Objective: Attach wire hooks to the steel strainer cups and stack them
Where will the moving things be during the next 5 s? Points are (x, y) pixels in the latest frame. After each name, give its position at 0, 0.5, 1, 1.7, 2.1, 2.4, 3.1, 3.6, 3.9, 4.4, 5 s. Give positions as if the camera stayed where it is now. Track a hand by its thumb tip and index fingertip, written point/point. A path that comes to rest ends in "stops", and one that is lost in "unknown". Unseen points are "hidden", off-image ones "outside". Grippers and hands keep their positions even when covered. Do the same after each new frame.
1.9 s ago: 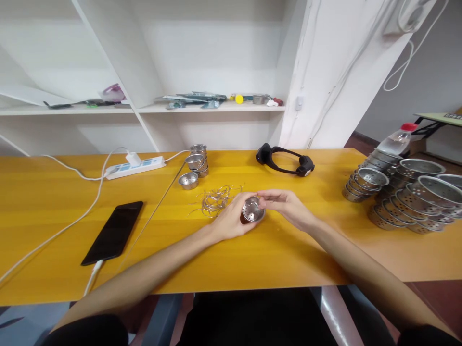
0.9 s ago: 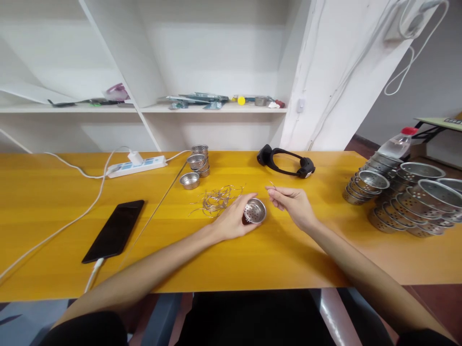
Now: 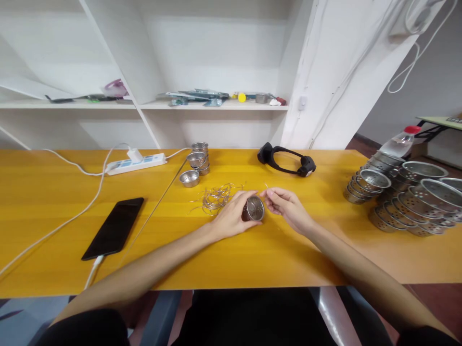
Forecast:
small steel strainer cup: (253, 209) (253, 208) (254, 209) (254, 209) (253, 207) (249, 207) (250, 207) (191, 173) (187, 174) stops
thin wire hook: (265, 191) (263, 200) (259, 203) (256, 206) (255, 205) (251, 209) hidden hidden hidden hidden hidden
short stack of steel strainer cups: (367, 186) (367, 186) (367, 186) (367, 186) (367, 186) (367, 186) (367, 186) (367, 186) (367, 186) (367, 186) (356, 189)
small steel strainer cup: (375, 180) (375, 180) (375, 180) (375, 180) (375, 180) (375, 180) (375, 180) (375, 180) (375, 180) (375, 180) (345, 174)
left hand: (261, 224)/(258, 193) (261, 222)/(259, 192) (259, 222)/(257, 190) (259, 220)/(260, 196) (262, 220)/(258, 194) (258, 219)/(254, 194) (256, 219)/(257, 197) (201, 175)/(187, 162) (194, 175)/(179, 164) (196, 175)/(180, 163) (226, 184)/(223, 177)
right hand: (267, 192)/(263, 198) (264, 192)/(272, 206) (259, 198)/(270, 210) (255, 205)/(268, 216) (257, 206)/(254, 210) (254, 219)/(247, 220) (250, 224)/(247, 215) (261, 208)/(256, 207) (261, 207)/(257, 207) (291, 177)/(286, 174) (360, 178)/(358, 181)

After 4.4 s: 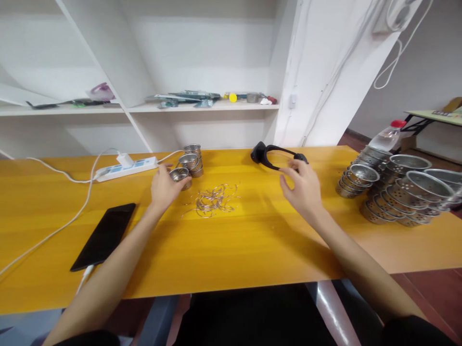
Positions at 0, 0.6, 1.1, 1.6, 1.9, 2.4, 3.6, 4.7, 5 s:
short stack of steel strainer cups: (357, 182) (346, 183) (313, 175) stops
small steel strainer cup: (363, 174) (334, 169) (317, 166) (320, 152) (257, 190) (247, 205) stops
thin wire hook: hidden hidden hidden hidden hidden hidden hidden (252, 207) (256, 222)
left hand: (189, 177)/(172, 166) (218, 185)/(215, 178) (216, 184)/(216, 179) (216, 184)/(216, 180) (230, 195)/(230, 194) (223, 201)/(223, 205) (218, 198)/(222, 199) (246, 210)/(243, 214) (247, 214)/(247, 215)
right hand: (283, 175)/(278, 172) (350, 172)/(348, 176) (314, 171)/(315, 175) (314, 160)/(312, 159) (261, 198)/(258, 201) (251, 218)/(250, 220) (250, 220)/(248, 221) (251, 207)/(255, 216) (250, 219)/(257, 222)

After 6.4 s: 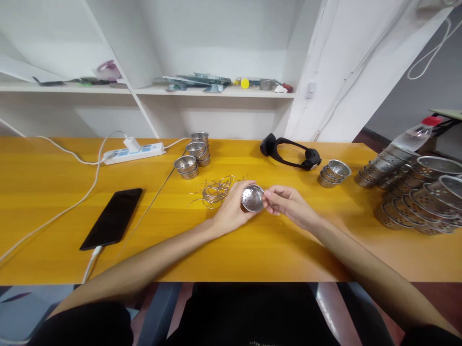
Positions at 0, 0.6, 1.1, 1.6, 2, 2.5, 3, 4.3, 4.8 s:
left hand: (261, 210)/(256, 183) (259, 207)/(256, 183) (257, 207)/(258, 185) (256, 208)/(260, 186) (258, 211)/(263, 189) (258, 212)/(263, 191) (258, 212)/(265, 193) (258, 207)/(257, 184) (256, 209)/(260, 187)
right hand: (265, 193)/(266, 202) (263, 194)/(264, 203) (263, 194)/(265, 203) (261, 191)/(261, 205) (260, 192)/(273, 208) (259, 197)/(268, 213) (259, 197)/(267, 213) (260, 204)/(255, 192) (255, 208)/(247, 202)

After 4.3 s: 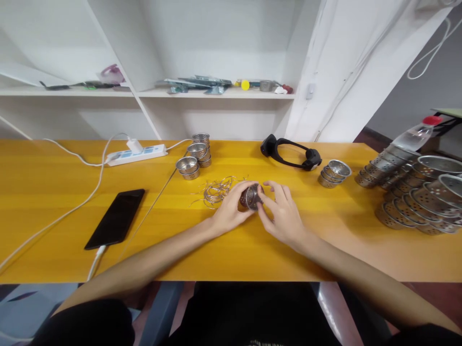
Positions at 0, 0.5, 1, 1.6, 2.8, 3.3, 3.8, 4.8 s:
small steel strainer cup: (251, 197) (256, 198) (249, 192) (180, 157) (185, 162) stops
left hand: (258, 207)/(257, 184) (257, 209)/(260, 187) (256, 203)/(252, 180) (190, 160)/(172, 146) (195, 167)/(180, 153) (193, 164)/(181, 163) (191, 165)/(179, 159) (194, 168)/(181, 169)
right hand: (261, 204)/(255, 192) (255, 208)/(248, 202) (254, 210)/(249, 200) (259, 203)/(254, 194) (258, 206)/(253, 200) (258, 207)/(253, 201) stops

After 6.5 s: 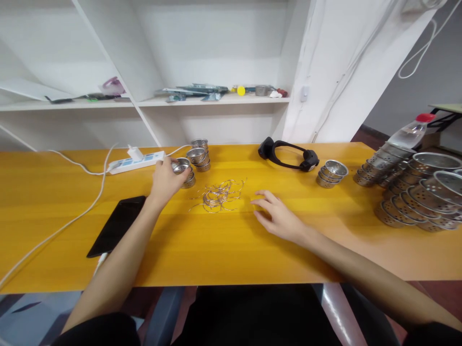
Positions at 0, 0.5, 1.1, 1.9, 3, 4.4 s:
left hand: (190, 169)/(178, 162) (191, 169)/(176, 159) (192, 171)/(189, 158) (196, 170)/(186, 161) (195, 172)/(184, 163) (198, 171)/(188, 164)

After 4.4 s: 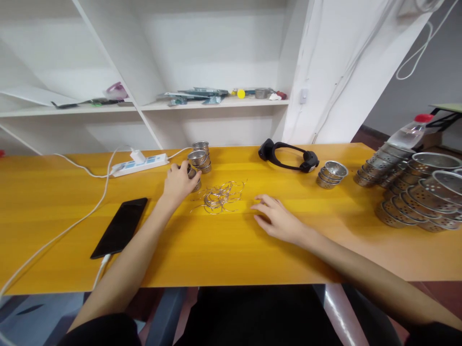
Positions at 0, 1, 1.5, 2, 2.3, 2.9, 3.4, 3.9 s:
small steel strainer cup: (336, 169) (336, 169) (336, 169) (336, 169) (328, 167) (328, 165) (306, 161) (248, 204)
left hand: (199, 173)/(189, 166) (202, 174)/(194, 163) (203, 174)/(195, 162) (240, 198)/(239, 197) (244, 200)/(242, 200) (235, 192)/(235, 192) (234, 190)/(234, 188) (234, 194)/(234, 196)
right hand: (257, 216)/(250, 212) (257, 216)/(250, 213) (257, 216)/(250, 213) (320, 164)/(322, 165) (324, 170)/(324, 177) (326, 175)/(324, 171) (306, 167)/(303, 168) (255, 218)/(252, 219)

